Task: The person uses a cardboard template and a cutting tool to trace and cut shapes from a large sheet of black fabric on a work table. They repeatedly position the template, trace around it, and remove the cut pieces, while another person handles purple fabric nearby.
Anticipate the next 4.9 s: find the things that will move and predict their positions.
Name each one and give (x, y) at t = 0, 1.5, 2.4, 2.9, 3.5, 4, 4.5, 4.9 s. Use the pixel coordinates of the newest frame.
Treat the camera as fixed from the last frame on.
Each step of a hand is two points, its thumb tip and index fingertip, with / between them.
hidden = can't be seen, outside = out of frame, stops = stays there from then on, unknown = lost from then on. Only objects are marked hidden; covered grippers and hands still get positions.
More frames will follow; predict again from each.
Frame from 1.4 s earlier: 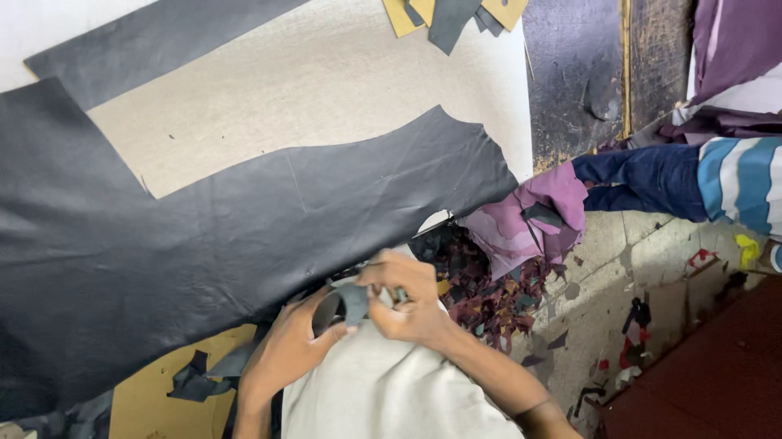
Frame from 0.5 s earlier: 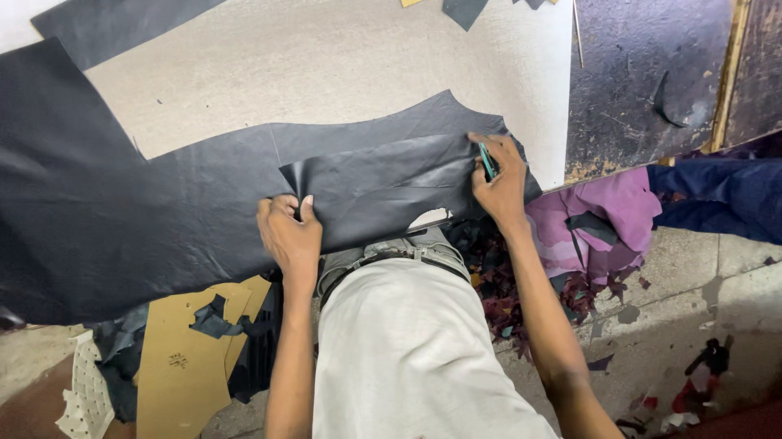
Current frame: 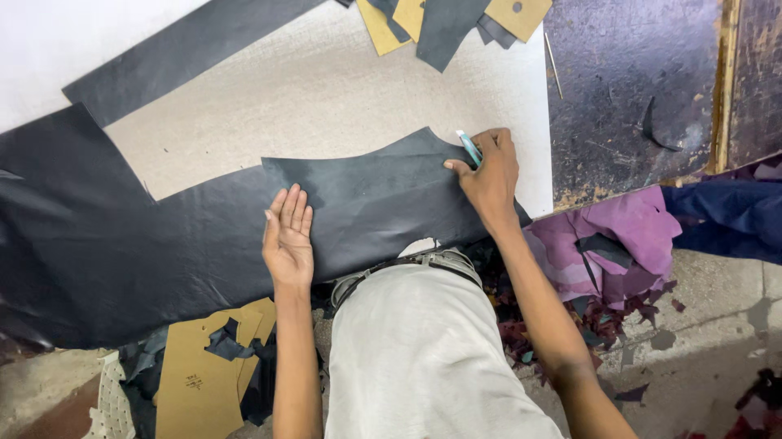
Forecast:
large black leather sheet: (171, 262) (171, 262) (185, 242) (198, 239) (177, 251) (207, 228) (217, 231) (207, 237)
teal cutting knife: (469, 148) outside (536, 140) (527, 128) (542, 147) (536, 148) (556, 172) (542, 168)
left hand: (267, 215)/(286, 194) (216, 229)/(181, 214) (5, 180)/outside unknown
right hand: (448, 164)/(472, 154) outside (504, 154)/(523, 145) (502, 127)/(515, 129) (509, 153)/(532, 150) (516, 155)/(526, 148) (533, 167)/(536, 165) (524, 172)/(536, 175)

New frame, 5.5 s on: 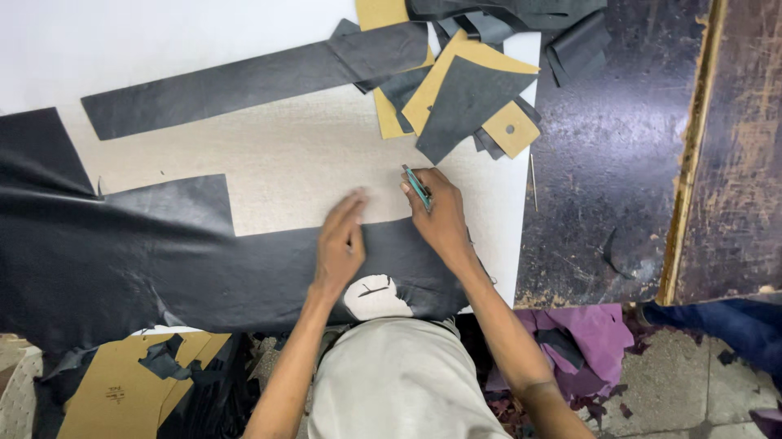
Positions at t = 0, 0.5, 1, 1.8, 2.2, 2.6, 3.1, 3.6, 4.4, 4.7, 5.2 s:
teal cutting knife: (417, 187) (445, 38) (488, 77) (455, 125) (548, 50) (605, 236) (505, 252) (504, 270) (486, 260) (492, 260) (224, 250)
long cardboard strip template: hidden hidden hidden (324, 52) (397, 32) (524, 36) (313, 245) (303, 251) (306, 251) (312, 248) (303, 254)
long black leather strip: (259, 80) (265, 85) (287, 71) (338, 96) (365, 110) stops
left hand: (353, 220)/(362, 195) (228, 142)/(193, 119) (249, 149)/(209, 116) (236, 269)/(216, 242) (191, 196)/(171, 163) (197, 257)/(157, 231) (190, 283)/(174, 258) (188, 288)/(176, 266) (186, 290)/(179, 269) (197, 284)/(186, 263) (280, 300)/(250, 261)
right hand: (410, 181)/(409, 175) (439, 56)/(434, 39) (466, 38)/(477, 70) (435, 131)/(424, 118) (520, 58)/(507, 53) (599, 181)/(597, 200) (479, 233)/(486, 228) (477, 258)/(482, 248) (471, 254)/(477, 247) (475, 250)/(483, 239) (251, 258)/(222, 242)

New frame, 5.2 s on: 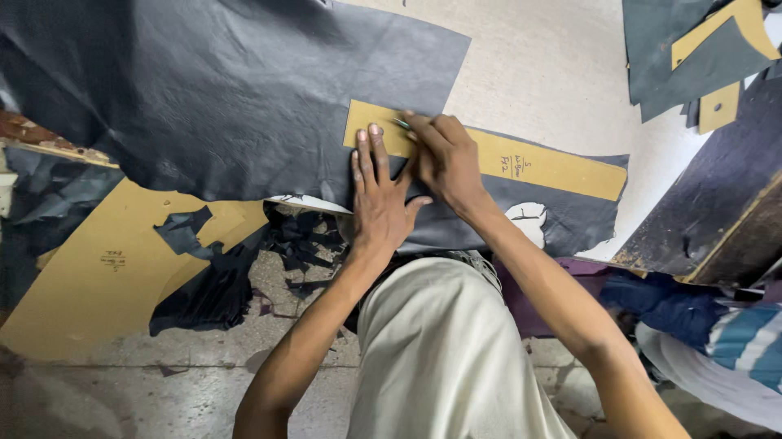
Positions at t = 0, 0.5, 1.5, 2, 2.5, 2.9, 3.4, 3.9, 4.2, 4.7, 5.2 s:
teal cutting knife: (403, 123) hidden hidden (614, 178) (585, 210) (589, 230) (593, 256) (363, 143) (352, 116) (352, 160) (380, 138)
left hand: (431, 198)/(413, 145) (441, 204)/(417, 155) (520, 209)/(531, 172) (561, 230)/(603, 191) (555, 229)/(601, 191) (556, 224)/(599, 186) (405, 139)/(365, 104) (413, 120)/(395, 106) (436, 140)/(433, 139) (416, 123)/(411, 123) (418, 136)/(407, 121)
right hand: (427, 143)/(413, 113) (392, 135)/(380, 100) (641, 200)/(641, 182) (616, 193)/(623, 173) (581, 238)/(591, 218) (604, 233)/(608, 218) (594, 262)/(592, 246) (360, 146)/(364, 126) (354, 128)/(358, 107) (350, 174)/(350, 155) (374, 177)/(366, 152)

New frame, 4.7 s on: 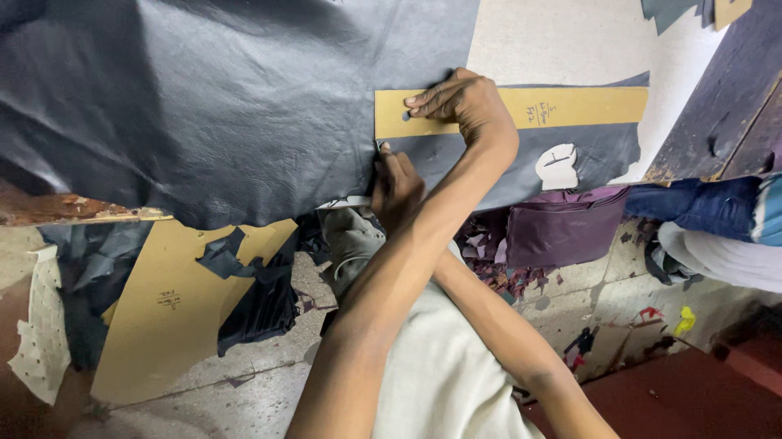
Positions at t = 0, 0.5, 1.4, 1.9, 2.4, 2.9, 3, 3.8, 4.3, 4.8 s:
teal cutting knife: (380, 149) (400, 119) (638, 130) (635, 120) (632, 110) (670, 161) (751, 208) (633, 138) (645, 160) (654, 123)
long cardboard strip template: (519, 109) (519, 109) (515, 107) (547, 124) hidden hidden hidden hidden hidden hidden
long black leather strip: hidden hidden hidden (503, 119) (577, 127) (633, 145) (652, 159) (543, 126) (539, 131) (539, 131)
left hand: (429, 94)/(425, 94) (432, 106)/(418, 93) (340, 106)/(334, 116) (285, 207)/(303, 208) (50, 256)/(41, 239) (645, 160)/(683, 116) (611, 176)/(621, 159) (391, 87)/(386, 75) outside (591, 1)/outside
right hand: (381, 163)/(378, 144) (404, 159)/(390, 137) (636, 134)/(640, 117) (587, 115)/(588, 102) (602, 108)/(622, 101) (670, 154)/(688, 145) (748, 179)/(773, 175) (622, 132)/(640, 117) (644, 145)/(641, 137) (645, 112)/(655, 91)

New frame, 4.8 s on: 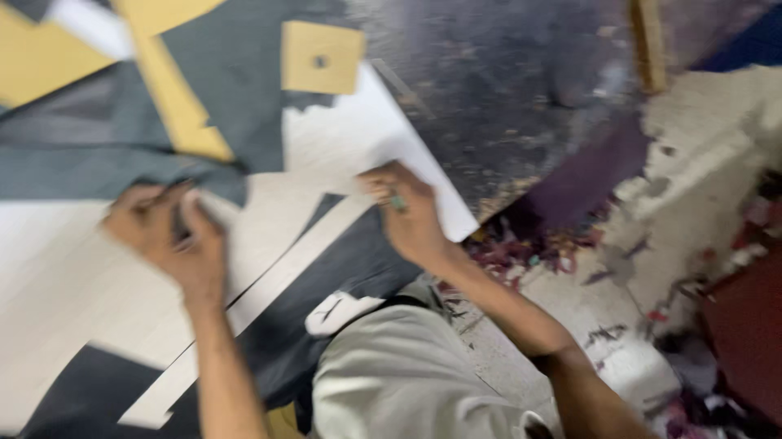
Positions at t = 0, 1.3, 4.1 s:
large black leather sheet: (104, 415) (104, 415) (142, 412)
teal cutting knife: (396, 199) (455, 249) (406, 196)
long black leather strip: (79, 173) (319, 373) hidden
left hand: (190, 200)/(189, 195) (242, 415)/(238, 409) (72, 363)/(63, 371)
right hand: (381, 191)/(358, 177) (420, 255)/(432, 252) (380, 206)/(404, 185)

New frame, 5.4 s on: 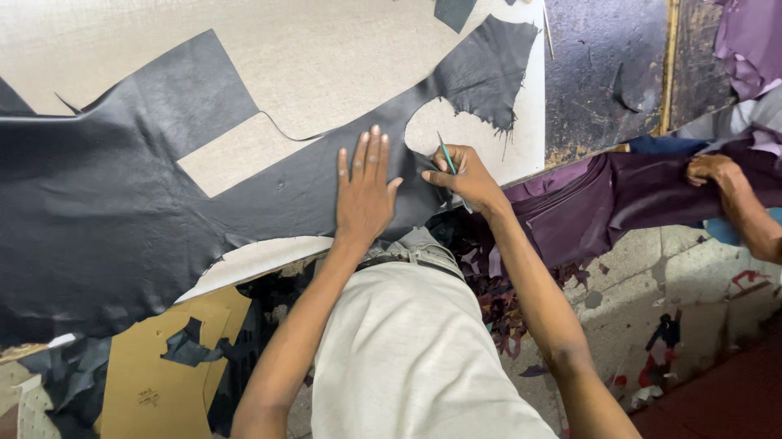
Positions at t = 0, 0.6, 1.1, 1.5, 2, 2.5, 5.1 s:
large black leather sheet: (159, 213) (164, 217) (160, 217) (160, 217) (159, 210) (152, 210) (281, 201)
teal cutting knife: (446, 155) (469, 152) (492, 125) (501, 43) (479, 45) hidden (493, 127)
left hand: (402, 181)/(383, 137) (403, 192)/(381, 152) (302, 216)/(264, 192) (298, 212)/(262, 186) (274, 179)/(259, 172) (270, 170)/(247, 142) unknown
right hand: (423, 179)/(446, 172) (451, 164)/(464, 162) (477, 131)/(485, 123) (464, 70)/(512, 25) (466, 61)/(490, 41) unknown

